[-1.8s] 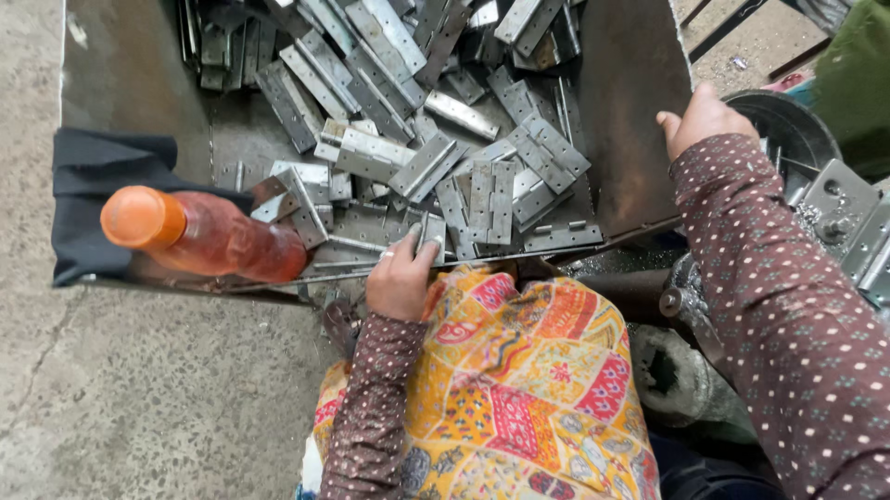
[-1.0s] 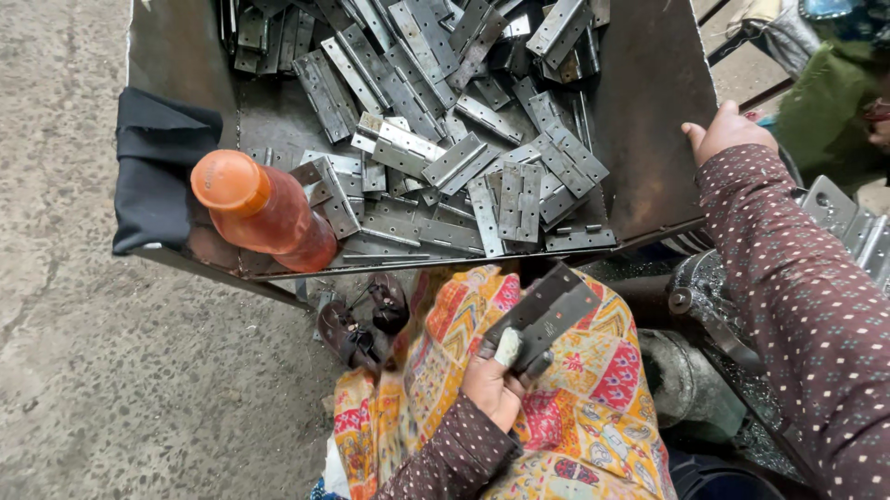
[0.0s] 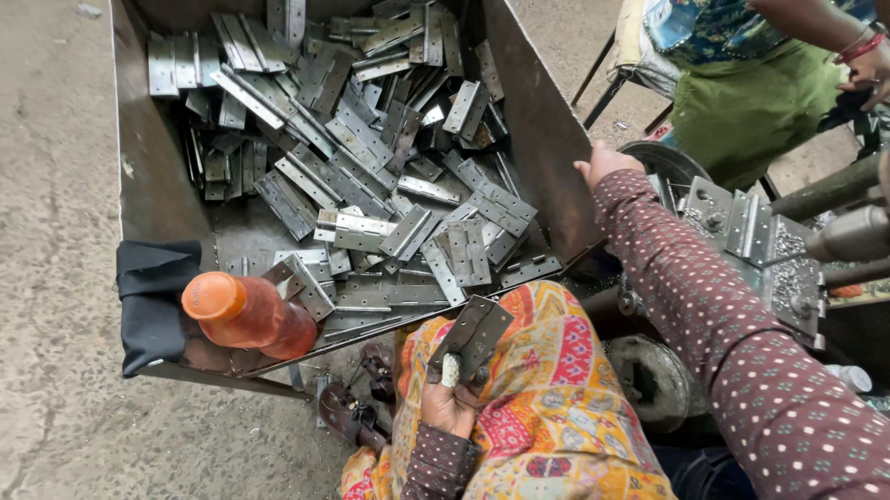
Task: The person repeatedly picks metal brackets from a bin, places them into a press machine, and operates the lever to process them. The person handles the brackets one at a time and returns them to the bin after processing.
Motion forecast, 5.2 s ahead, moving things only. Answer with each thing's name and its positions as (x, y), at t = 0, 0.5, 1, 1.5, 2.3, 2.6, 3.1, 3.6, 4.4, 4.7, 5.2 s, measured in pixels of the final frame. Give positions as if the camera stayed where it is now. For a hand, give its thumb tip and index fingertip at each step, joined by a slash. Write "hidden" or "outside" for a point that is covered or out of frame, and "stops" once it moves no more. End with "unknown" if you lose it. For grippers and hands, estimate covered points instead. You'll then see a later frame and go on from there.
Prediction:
metal press lever handle: hidden (778, 407) (783, 367) (781, 363) (792, 371) (791, 374) (717, 369) (676, 383) (691, 374) (667, 387) (668, 389)
steel hinge bracket: (471, 337) (467, 337) (707, 307) (749, 266) (741, 335) (715, 272) (712, 269) (729, 256) (719, 251) (724, 249) (726, 237)
left hand: (446, 360)/(446, 342) (449, 364)/(442, 343) (650, 328)/(693, 306) (746, 286)/(759, 267) (729, 348)/(734, 334) (699, 314)/(713, 296) (693, 308)/(686, 294) (699, 298)/(695, 285) (697, 292)/(690, 282) (696, 290)/(692, 276) (704, 281)/(695, 270)
right hand: (577, 167)/(602, 159) (572, 243)/(585, 211) (792, 384)/(772, 373) (783, 387)/(770, 379) (797, 383)/(774, 380) (797, 386)/(779, 380) (703, 391)/(720, 399) (658, 410)/(680, 414) (674, 399)/(690, 409) (652, 404)/(666, 409) (657, 406)/(671, 411)

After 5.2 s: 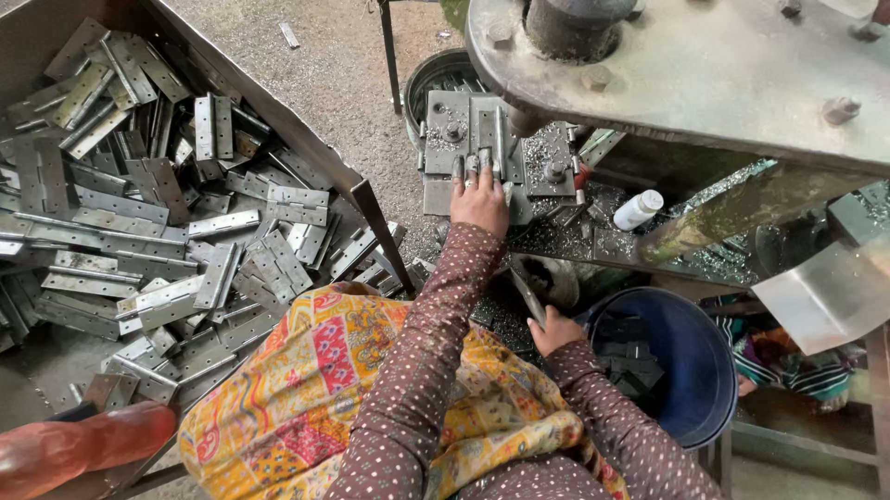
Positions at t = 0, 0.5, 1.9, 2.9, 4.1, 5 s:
metal press lever handle: (530, 299) (533, 297) (545, 287) (533, 295) (535, 299) (540, 279)
steel hinge bracket: hidden hidden (466, 186) (500, 177) (502, 167) (497, 144)
left hand: (498, 196)/(492, 185) (485, 190)/(485, 176) (487, 221)/(459, 197) (492, 228)/(489, 211) (493, 209)/(485, 191) (495, 199)/(493, 185)
right hand: (529, 318)/(548, 313) (532, 325)/(552, 320) (561, 276)/(573, 267) (524, 326)/(548, 310) (530, 320)/(548, 311) (536, 306)/(560, 298)

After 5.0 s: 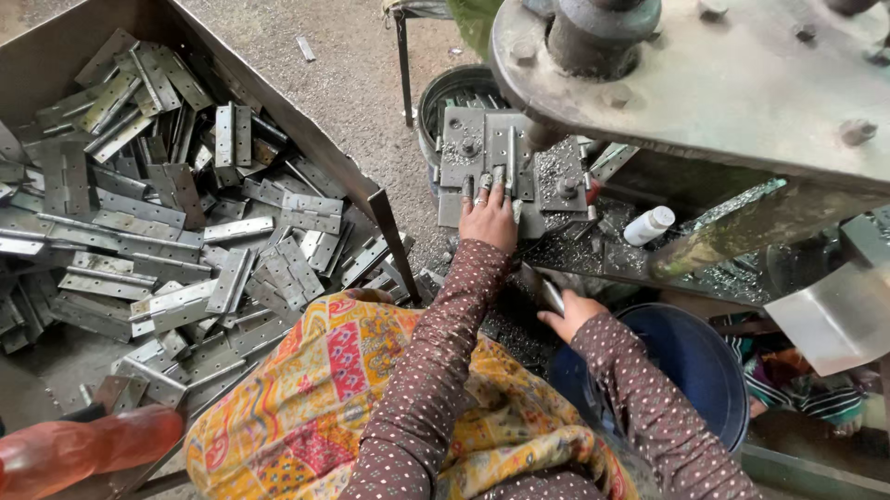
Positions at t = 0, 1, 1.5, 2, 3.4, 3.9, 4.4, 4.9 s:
metal press lever handle: (548, 292) (544, 295) (550, 306) (569, 300) (550, 298) (538, 307) (543, 301) (537, 313)
steel hinge bracket: (510, 158) (507, 134) (512, 140) (507, 135) (507, 135) (507, 135) hidden hidden
steel hinge bracket: hidden hidden hidden hidden (510, 198) (508, 191) (505, 171) (505, 182)
left hand: (507, 212)/(505, 198) (505, 190)/(502, 181) (516, 197)/(509, 193) (310, 257)/(290, 208) (505, 246)/(499, 229) (501, 242)/(497, 227) (502, 226)/(497, 212) (500, 226)/(497, 212)
right hand: (544, 319)/(568, 311) (539, 323)/(564, 319) (544, 335)/(566, 333) (574, 286)/(586, 284) (560, 295)/(566, 288) (532, 335)/(555, 323) (537, 332)/(562, 331) (536, 330)/(556, 327)

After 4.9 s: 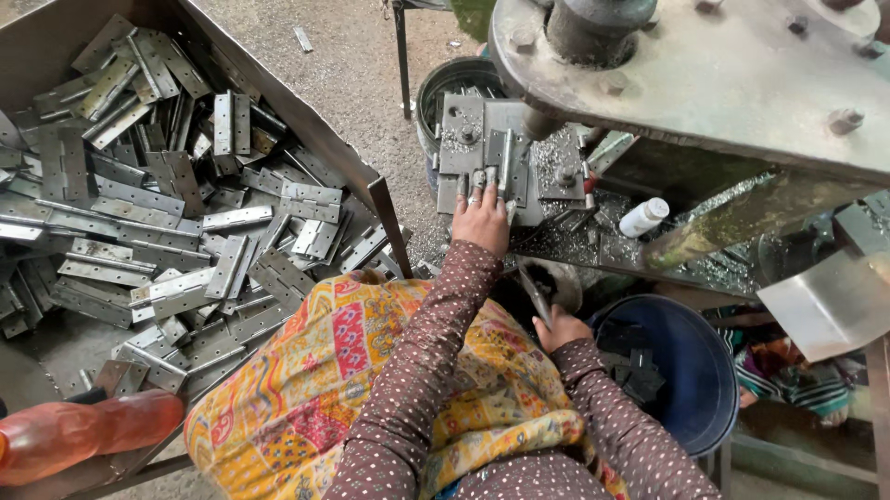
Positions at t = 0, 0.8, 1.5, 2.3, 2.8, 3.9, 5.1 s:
metal press lever handle: (537, 297) (537, 289) (542, 298) (557, 288) (559, 286) (532, 294) (544, 295)
steel hinge bracket: (506, 164) (511, 138) (509, 134) hidden hidden hidden hidden
steel hinge bracket: hidden hidden hidden (514, 186) (509, 193) (505, 161) (510, 126)
left hand: (501, 209)/(498, 195) (509, 197)/(504, 185) (500, 181)/(501, 166) (523, 203)/(521, 194) (523, 233)/(500, 208) (499, 205)/(495, 186) (507, 180)/(504, 164)
right hand: (536, 314)/(556, 312) (537, 314)/(556, 308) (536, 318)/(561, 319) (577, 268)/(591, 266) (573, 272)/(583, 268) (531, 315)/(549, 308) (538, 317)/(557, 320)

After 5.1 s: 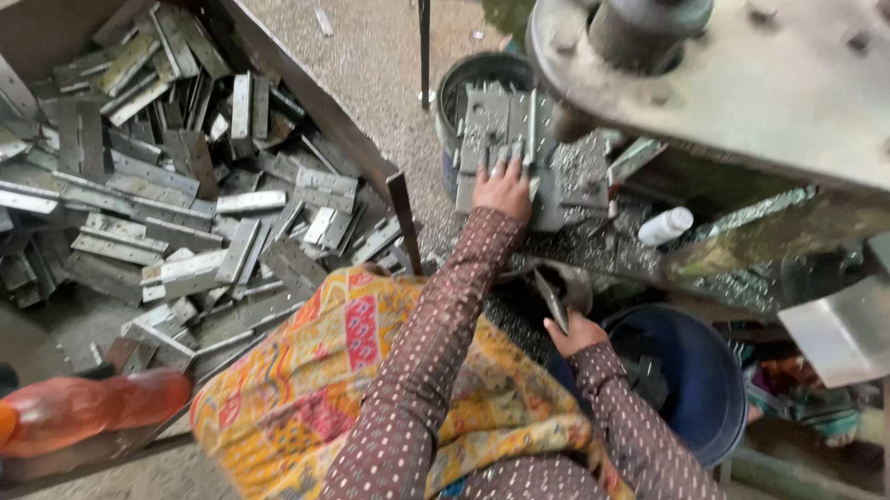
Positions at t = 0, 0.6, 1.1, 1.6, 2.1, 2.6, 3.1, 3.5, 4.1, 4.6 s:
metal press lever handle: (552, 303) (558, 294) (572, 288) (561, 287) (557, 288) (560, 289) (546, 304) stops
steel hinge bracket: hidden (283, 266) (296, 258) (426, 218) (522, 226) (533, 193) (527, 194) (529, 170) (531, 151) (532, 132)
left hand: (525, 184)/(522, 168) (447, 163)/(448, 156) (288, 247)/(281, 237) (410, 251)/(428, 228) (522, 261)/(525, 228) (524, 236)/(517, 217) (519, 231)/(515, 213) (521, 210)/(516, 196) (525, 206)/(523, 191) (519, 184)/(519, 168)
right hand: (545, 325)/(564, 329) (544, 320)/(560, 315) (560, 312)/(587, 306) (553, 307)/(580, 304) (547, 310)/(575, 303) (550, 312)/(577, 304) (544, 327)/(567, 318) stops

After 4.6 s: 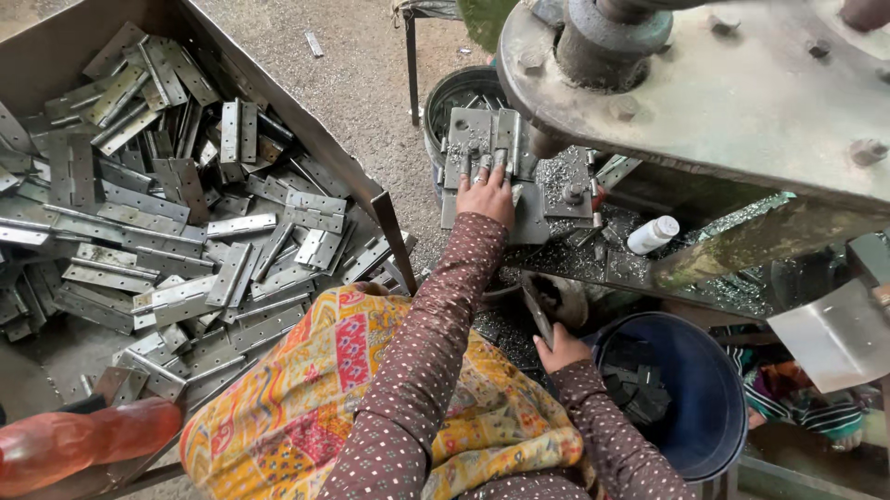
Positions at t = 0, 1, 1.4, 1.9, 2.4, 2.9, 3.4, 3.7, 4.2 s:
metal press lever handle: (538, 314) (562, 314) (568, 312) (545, 308) (551, 300) (554, 298) (549, 308) (542, 317) (575, 309)
steel hinge bracket: hidden (534, 208) (503, 206) (519, 192) (514, 179) (520, 171) (517, 165) (515, 146) (517, 148)
left hand: (505, 195)/(505, 179) (538, 221)/(519, 217) (519, 242)/(484, 210) (517, 235)/(508, 213) (511, 222)/(505, 212) (514, 229)/(510, 213) (513, 228)/(512, 212) (510, 212)/(507, 196) (346, 210)/(331, 185)
right hand: (534, 338)/(557, 323) (597, 294)/(608, 288) (596, 293)/(604, 290) (543, 321)/(567, 307) (544, 324)/(568, 316) (547, 327)/(572, 319) (543, 332)/(566, 328) (537, 340)/(561, 328) (580, 301)/(598, 288)

